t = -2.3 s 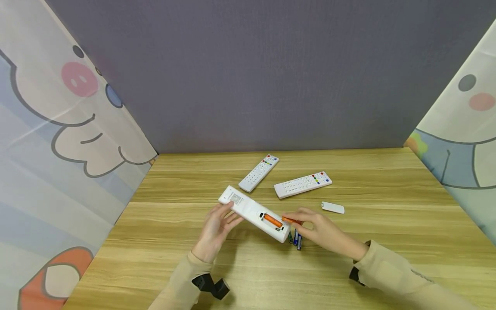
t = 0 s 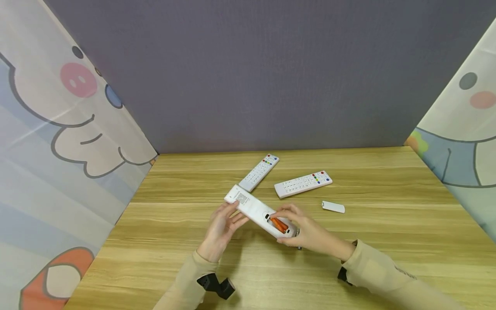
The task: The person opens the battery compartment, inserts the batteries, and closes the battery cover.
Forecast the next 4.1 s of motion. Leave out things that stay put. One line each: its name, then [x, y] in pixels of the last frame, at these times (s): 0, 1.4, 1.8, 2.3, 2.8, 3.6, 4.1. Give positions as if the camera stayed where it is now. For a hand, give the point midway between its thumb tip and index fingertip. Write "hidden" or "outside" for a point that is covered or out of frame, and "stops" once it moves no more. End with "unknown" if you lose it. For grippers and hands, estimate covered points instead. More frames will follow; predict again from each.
right hand: [274, 234] [278, 238] [278, 239] [278, 241] [281, 236] [300, 221] [314, 212]

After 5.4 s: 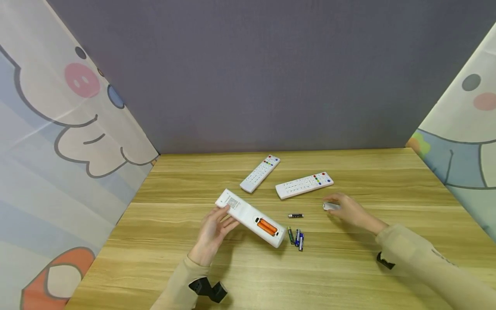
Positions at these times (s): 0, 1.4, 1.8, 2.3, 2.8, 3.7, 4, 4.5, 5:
white remote control: [250, 218] [253, 218] [254, 218] [255, 218] [258, 218] [262, 217] stops
orange battery: [268, 226] [271, 226] [273, 226] [274, 226] [276, 225] stops
white battery cover: [332, 207] [327, 206] [322, 206] [316, 210] [311, 211] [299, 213] [293, 214] [287, 217] [285, 218]
left hand: [226, 209] [229, 209] [231, 209] [232, 209] [234, 209] [238, 207] stops
right hand: [330, 208] [325, 209] [321, 209] [314, 209] [309, 209] [297, 212] [291, 216] [285, 221] [283, 223]

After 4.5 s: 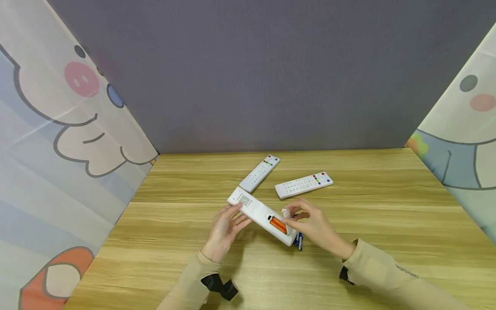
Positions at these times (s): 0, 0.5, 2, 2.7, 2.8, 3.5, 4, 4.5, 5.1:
white battery cover: [287, 215] [285, 216] [280, 226] [280, 226] [280, 226] [281, 228] [283, 228] [283, 231] hidden
right hand: [285, 220] [283, 222] [275, 231] [276, 236] stops

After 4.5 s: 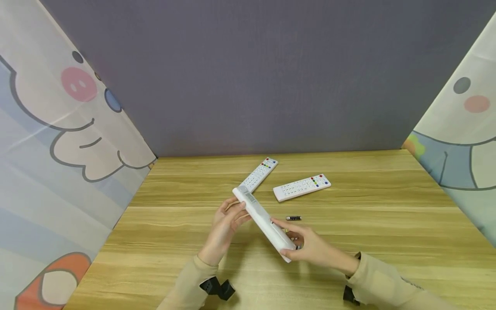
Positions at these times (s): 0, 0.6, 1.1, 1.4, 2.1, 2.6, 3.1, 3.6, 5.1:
white remote control: [264, 223] [265, 223] [262, 222] [249, 221] [213, 211] [198, 202] [192, 197] stops
left hand: [241, 204] [239, 200] [238, 198] [231, 193] [218, 185] [209, 183] [202, 183] [201, 182] [204, 185]
right hand: [276, 239] [276, 240] [276, 243] [284, 242] [311, 226] [317, 224] [320, 222] stops

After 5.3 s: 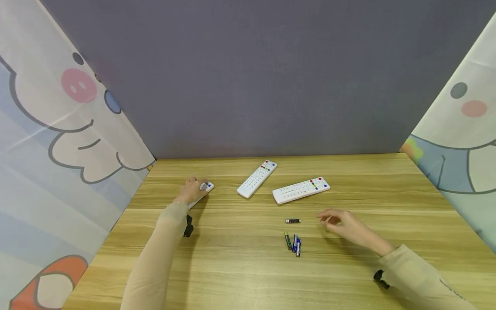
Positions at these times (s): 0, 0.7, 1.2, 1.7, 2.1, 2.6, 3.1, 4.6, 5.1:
left hand: [204, 188] [220, 180] [239, 179] [251, 178] [257, 180] [259, 184] stops
right hand: [323, 224] [321, 224] [321, 225] [320, 224] [320, 224] [320, 224] [319, 223] [315, 226] [312, 226]

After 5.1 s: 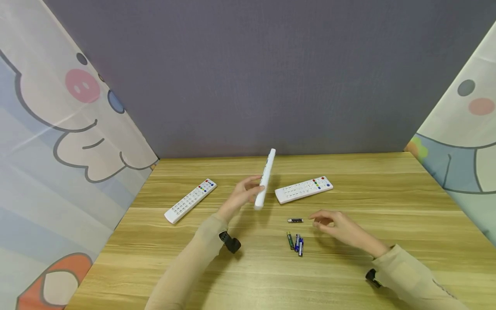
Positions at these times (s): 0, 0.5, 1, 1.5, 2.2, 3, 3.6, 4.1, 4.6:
white remote control: [265, 179] [263, 182] [262, 186] [264, 189] [264, 191] [268, 193] [266, 202] [266, 205] [264, 206]
left hand: [263, 184] [260, 187] [261, 194] [265, 199] [267, 202] [269, 203] [256, 194] [248, 195] [246, 197]
right hand: [314, 226] [309, 229] [302, 229] [293, 224] [285, 220] [284, 219] [285, 227] [285, 231] [285, 235]

